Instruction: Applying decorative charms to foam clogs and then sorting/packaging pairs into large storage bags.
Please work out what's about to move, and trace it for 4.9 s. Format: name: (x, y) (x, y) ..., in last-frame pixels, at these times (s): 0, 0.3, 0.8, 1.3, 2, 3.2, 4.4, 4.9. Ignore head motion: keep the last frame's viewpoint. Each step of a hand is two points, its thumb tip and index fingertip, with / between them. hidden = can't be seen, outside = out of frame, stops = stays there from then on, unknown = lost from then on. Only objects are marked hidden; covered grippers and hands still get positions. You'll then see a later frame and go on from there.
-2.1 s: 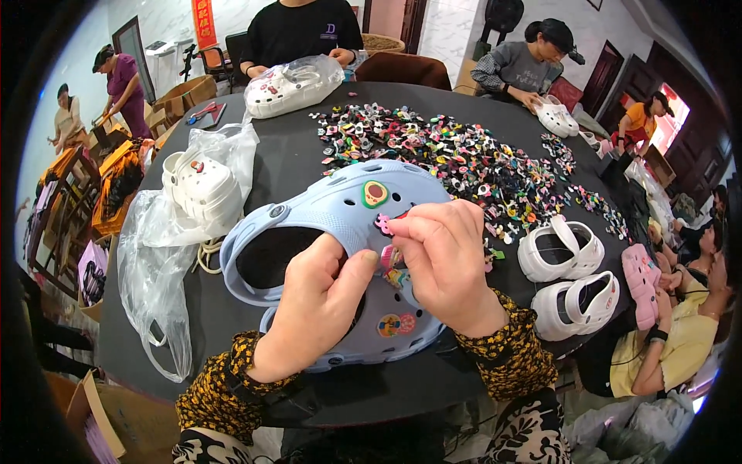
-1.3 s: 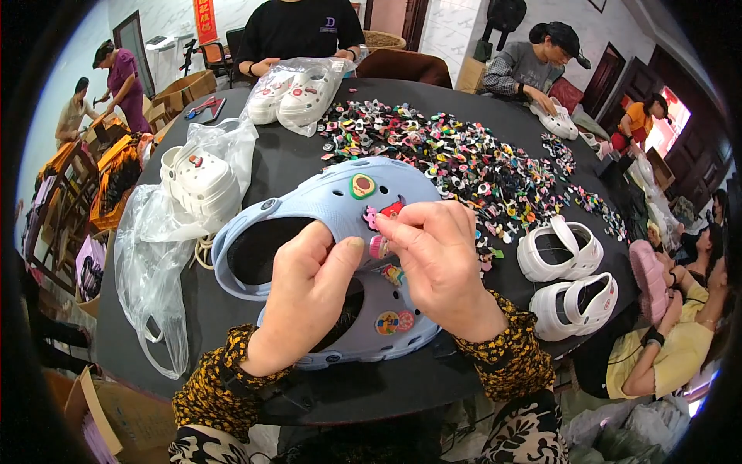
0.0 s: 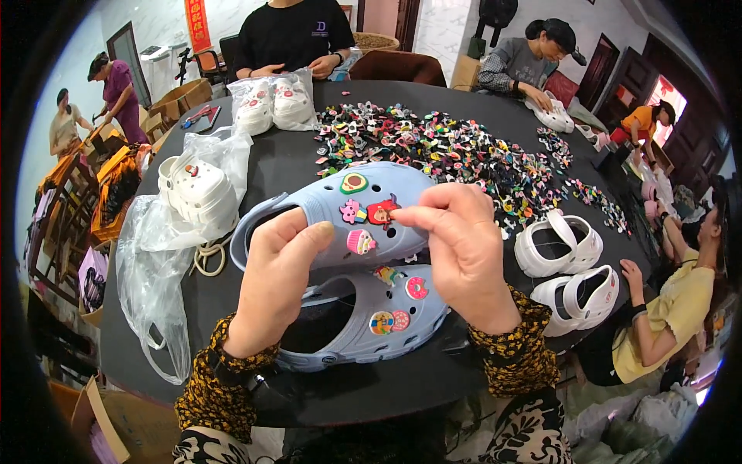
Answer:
light blue clog with avocado charm: (330, 213) (319, 209) (331, 227) (326, 237) (345, 234) (482, 255) (523, 239) (567, 227)
light blue clog with round charms: (359, 319) (359, 319) (359, 319) (359, 319) (368, 317) (494, 337) (532, 319) (584, 281)
left hand: (328, 226)/(346, 224) (320, 218)/(336, 218) (314, 230)/(319, 233) (336, 293)/(316, 258) (310, 288)/(304, 277) (453, 293)/(451, 285) (507, 277)/(508, 268) (574, 254)/(570, 242)
right hand: (433, 231)/(406, 217) (416, 233)/(394, 219) (379, 245)/(370, 233) (414, 236)/(404, 221) (507, 337)/(501, 324) (544, 392)/(551, 383) (555, 366)/(562, 353) (560, 379)/(566, 368)

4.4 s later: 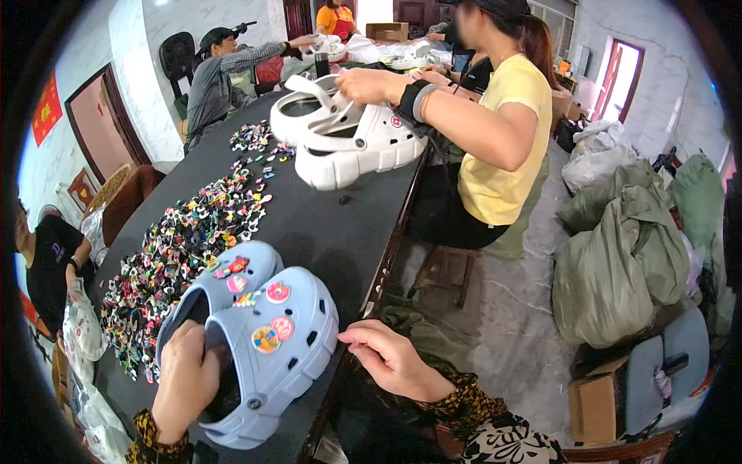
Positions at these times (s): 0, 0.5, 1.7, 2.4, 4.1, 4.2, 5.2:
light blue clog with avocado charm: (215, 296) (263, 220) (263, 237) stops
light blue clog with round charms: (269, 354) (324, 237) (339, 244) stops
empty green woven sack: (423, 333) (423, 333) (423, 333) hidden hidden hidden (405, 313)
left hand: (211, 352)/(202, 348) (275, 241)/(267, 234) outside/(276, 455) outside outside outside outside
right hand: (357, 348)/(343, 337) (378, 350)/(364, 343) (417, 350)/(411, 342) (399, 374)/(393, 367) (377, 326)/(376, 328) (380, 325)/(379, 329) (415, 336)/(398, 330)

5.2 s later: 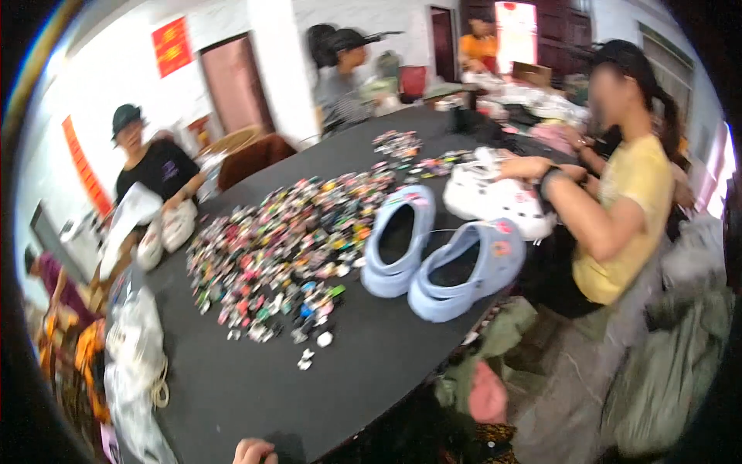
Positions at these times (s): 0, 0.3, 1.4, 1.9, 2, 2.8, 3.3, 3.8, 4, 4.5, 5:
empty green woven sack: (493, 354) (500, 365) (551, 360) (536, 369) (542, 369) (560, 369) (559, 361) (566, 369) (597, 373) (647, 401) (658, 435)
left hand: (271, 454)/(270, 450) (256, 452)/(258, 448) (250, 448)/(246, 441) outside/(245, 452) outside/(246, 453) outside/(258, 462) outside/(247, 451) (243, 453)/(244, 444) outside/(246, 449) (248, 435)/(250, 432) (422, 374)/(420, 369)
right hand: (493, 379)/(480, 367) (470, 368)/(458, 354) (657, 346)/(652, 329) (606, 333)/(611, 318) (602, 321)/(600, 313) (584, 306)/(579, 302) (628, 307)/(628, 307) (675, 333)/(673, 328) unknown

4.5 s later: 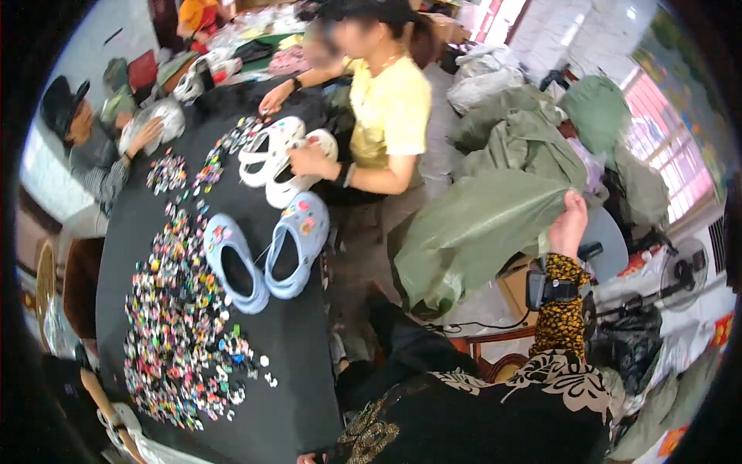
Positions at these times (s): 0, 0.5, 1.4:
empty green woven sack: (475, 238) (517, 237) (564, 182)
left hand: (309, 450)/(307, 449) (320, 328)/(316, 326) (347, 242)/(347, 245)
right hand: (569, 190)/(569, 194) (555, 213)/(557, 218) (618, 193)/(617, 196)

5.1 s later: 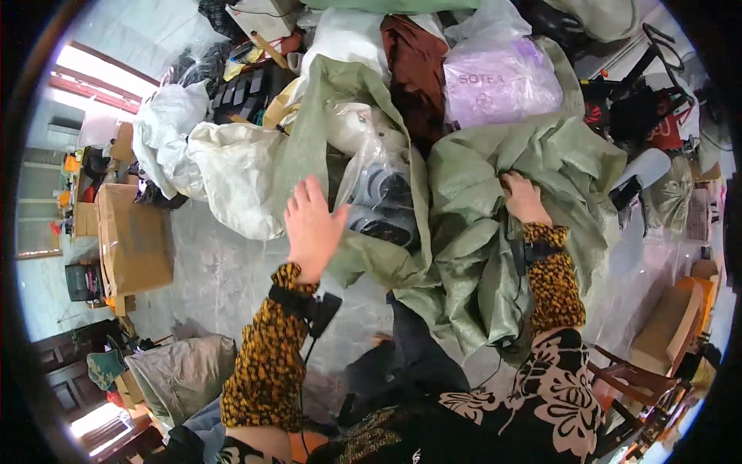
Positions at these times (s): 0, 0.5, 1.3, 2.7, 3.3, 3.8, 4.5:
empty green woven sack: (539, 203) (522, 218) stops
green woven sack of bagged clogs: (354, 174) (338, 175) (328, 223) (351, 226) (362, 227) (363, 217) (353, 206)
white woven sack: (238, 176) (238, 176) (238, 176) (238, 176) (238, 176) (249, 172) (225, 191)
left hand: (335, 203)/(311, 179) (243, 216)/(250, 215) (205, 281)/(208, 276) (316, 203)/(315, 191) (292, 187)/(301, 185) (240, 161)/(235, 147) (191, 217)/(200, 209)
right hand: (508, 192)/(507, 173) (375, 273)/(363, 230) (337, 335)/(322, 326) (374, 351)/(364, 341) (386, 351)/(378, 345) (379, 347)/(372, 334) (367, 326)/(370, 322)

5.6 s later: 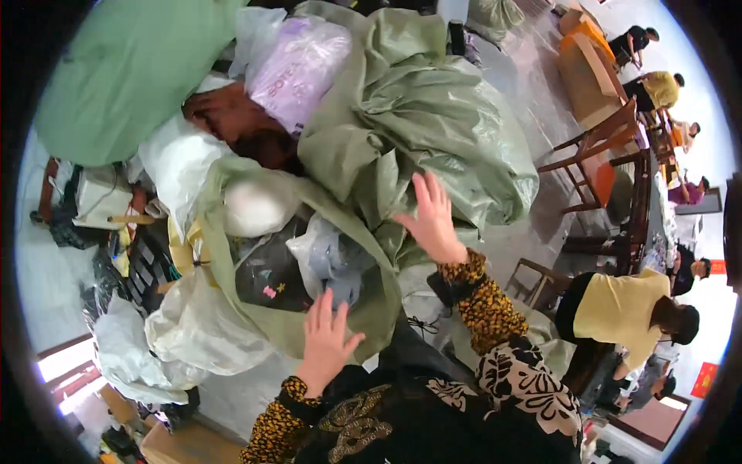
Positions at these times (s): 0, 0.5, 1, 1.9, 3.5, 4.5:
empty green woven sack: (406, 122) (417, 116) (439, 109) hidden hidden hidden
large crumpled green sack of clogs: hidden (425, 219) (425, 219) (443, 129) (462, 147) (446, 168)
left hand: (355, 332)/(338, 301) (389, 178)/(378, 151) (419, 133)/(410, 121) (342, 42)/(333, 44) (460, 193)/(461, 178) (437, 188)/(435, 143)
right hand: (401, 215)/(418, 176) (425, 147)/(424, 143) (494, 107)/(492, 101) (527, 108)/(530, 95) (588, 51)/(578, 41) (526, 177)/(521, 161)

